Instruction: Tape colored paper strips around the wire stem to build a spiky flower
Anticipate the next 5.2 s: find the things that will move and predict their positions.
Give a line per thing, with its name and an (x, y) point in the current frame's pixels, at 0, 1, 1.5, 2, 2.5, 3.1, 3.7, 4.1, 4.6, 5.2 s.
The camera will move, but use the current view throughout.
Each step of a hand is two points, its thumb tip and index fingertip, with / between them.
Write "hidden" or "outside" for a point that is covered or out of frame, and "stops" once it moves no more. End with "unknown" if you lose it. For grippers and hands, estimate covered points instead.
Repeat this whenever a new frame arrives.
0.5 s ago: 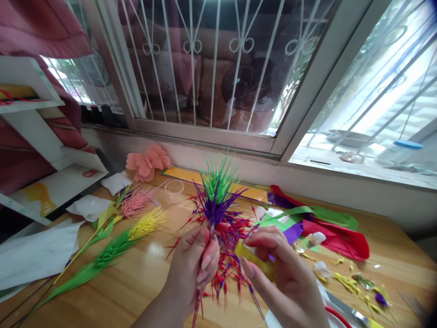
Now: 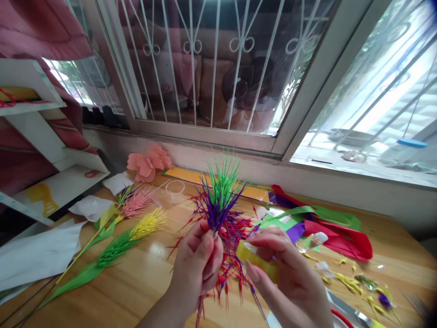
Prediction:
green and purple paper flower on wire stem: (218, 210) (230, 211) (228, 209) (232, 209) (207, 198) (217, 201) (234, 213) (247, 222) (251, 223) (251, 223)
yellowish tape roll: (257, 261) (252, 260) (242, 256) (219, 245) (186, 209) (194, 213) (214, 226) (223, 234) stops
purple twisted paper spike: hidden hidden hidden hidden hidden hidden (260, 223) (259, 228) (254, 226) (252, 228)
left hand: (212, 233)/(214, 241) (226, 232)/(224, 252) (224, 229)/(227, 243) (221, 232)/(216, 240) (203, 216)/(206, 205) (208, 222)/(216, 217) (227, 232)/(232, 234) (238, 243)/(245, 248) (241, 245)/(248, 251) (242, 245)/(249, 252)
right hand: (249, 263)/(253, 245) (248, 271)/(252, 251) (240, 272)/(241, 255) (219, 277)/(222, 241) (245, 229)/(242, 226) (235, 240)/(232, 241) (266, 229)/(264, 227) (259, 227)/(260, 233) (255, 224)/(254, 228) (254, 227)/(254, 233)

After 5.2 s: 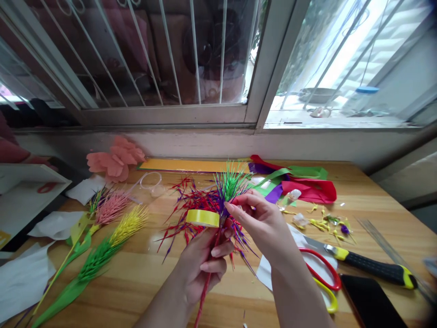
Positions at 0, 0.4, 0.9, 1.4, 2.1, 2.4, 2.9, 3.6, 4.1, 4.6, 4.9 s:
green and purple paper flower on wire stem: (227, 199) (227, 197) (226, 198) (225, 198) (225, 198) (224, 198) (212, 198) (201, 201) (197, 195) (189, 194) (190, 192)
yellowish tape roll: (203, 219) (203, 217) (203, 217) (204, 220) (204, 220) (205, 224) (218, 245) (223, 240) (224, 241) (215, 247) (204, 245)
left hand: (220, 223)/(227, 228) (220, 223)/(226, 228) (220, 223)/(227, 228) (224, 225)/(225, 231) (224, 224)/(219, 235) (222, 220)/(219, 239) (206, 218)/(211, 239) (198, 232)/(195, 227) (188, 220)/(193, 232) (182, 222)/(187, 221) (184, 216)/(193, 234)
right hand: (228, 204)/(229, 209) (230, 205)/(232, 211) (226, 204)/(227, 211) (225, 205)/(225, 206) (227, 214)/(225, 207) (228, 215)/(226, 210) (236, 247)/(216, 244) (242, 238)/(224, 241) (226, 258)/(220, 238) (218, 270)/(212, 247) (207, 267)/(202, 242)

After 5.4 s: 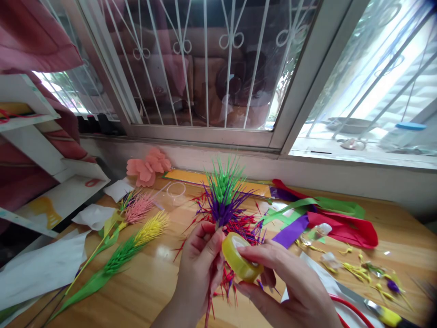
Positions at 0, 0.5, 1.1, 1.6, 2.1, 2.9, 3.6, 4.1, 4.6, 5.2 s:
green and purple paper flower on wire stem: (222, 207) (224, 204) (234, 207) (212, 198) (198, 193) (216, 198) (221, 201) stops
yellowish tape roll: (241, 257) (238, 255) (239, 244) (194, 214) (180, 208) (199, 220) (202, 224) stops
purple twisted paper spike: hidden hidden hidden hidden hidden (243, 220) (221, 210) stops
left hand: (221, 231)/(217, 234) (221, 232)/(226, 233) (228, 225)/(232, 234) (212, 223)/(209, 216) (200, 216)/(199, 206) (214, 228)/(214, 215) (222, 232)/(215, 239) (213, 226)/(224, 218) (208, 223)/(221, 214) (217, 231)/(220, 222)
right hand: (241, 280)/(241, 256) (241, 279)/(240, 255) (244, 259)/(235, 243) (252, 237)/(245, 216) (225, 243)/(219, 244) (246, 227)/(245, 222) (221, 211)/(225, 216) (219, 213)/(222, 217) (220, 211)/(223, 217) (221, 213)/(226, 210)

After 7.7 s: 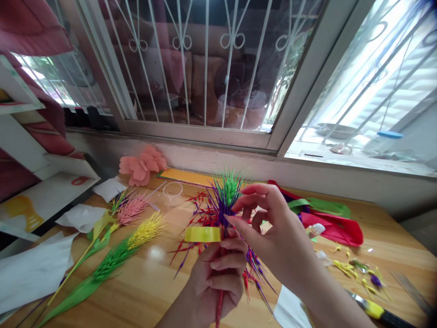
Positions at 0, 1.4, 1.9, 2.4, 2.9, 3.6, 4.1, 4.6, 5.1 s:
green and purple paper flower on wire stem: (225, 207) hidden (223, 207) (223, 208) (226, 208) (225, 205) (234, 211) (252, 218) (261, 223)
yellowish tape roll: (203, 235) (201, 252) (276, 278) (269, 258) (257, 258) (258, 270) (268, 275) (284, 284) (300, 297)
right hand: (234, 217)/(242, 196) (216, 256)/(195, 243) (260, 286)/(267, 257) (245, 250)/(237, 236) (244, 246)/(244, 249) (238, 227)/(230, 225) (241, 230)/(237, 232) (259, 237)/(253, 239) (269, 246)/(265, 256)

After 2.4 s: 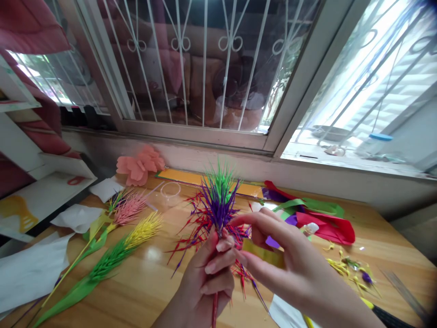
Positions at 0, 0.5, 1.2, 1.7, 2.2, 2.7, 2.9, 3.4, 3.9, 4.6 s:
green and purple paper flower on wire stem: (220, 207) (223, 207) (221, 205) (230, 210) (248, 217) (257, 221) (255, 222) (251, 222) (248, 220) (246, 222)
yellowish tape roll: (264, 255) (252, 255) (253, 266) (263, 271) (278, 280) (292, 292) (292, 291) (287, 290) (287, 291) (291, 298)
left hand: (216, 233)/(221, 248) (222, 233)/(225, 246) (223, 228)/(218, 233) (228, 232)/(221, 234) (247, 241)/(235, 231) (261, 253)/(248, 241) (262, 253)/(248, 243) (264, 256)/(247, 246) (261, 254)/(242, 246) (254, 255)/(237, 247)
right hand: (240, 247)/(233, 234) (239, 243)/(239, 246) (234, 225)/(226, 223) (237, 228)/(233, 230) (254, 235)/(249, 237) (264, 243)/(260, 254) (263, 243)/(257, 252) (259, 242)/(258, 256) (259, 249)/(251, 251) (260, 259)/(251, 252)

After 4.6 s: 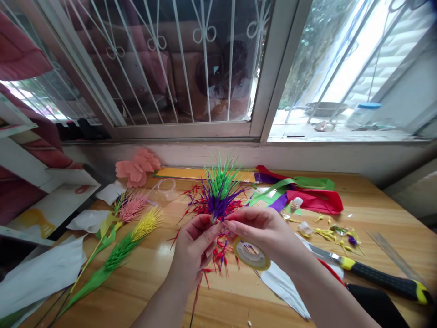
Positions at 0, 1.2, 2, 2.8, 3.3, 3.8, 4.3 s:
yellowish tape roll: (251, 252) (248, 239) (246, 249) (246, 250) (247, 252) (243, 249) (243, 246)
left hand: (223, 224)/(215, 222) (219, 222)/(216, 225) (215, 226)/(211, 222) (217, 226)/(209, 220) (217, 226)/(209, 221) (212, 224)/(211, 225) (216, 228)/(212, 226)

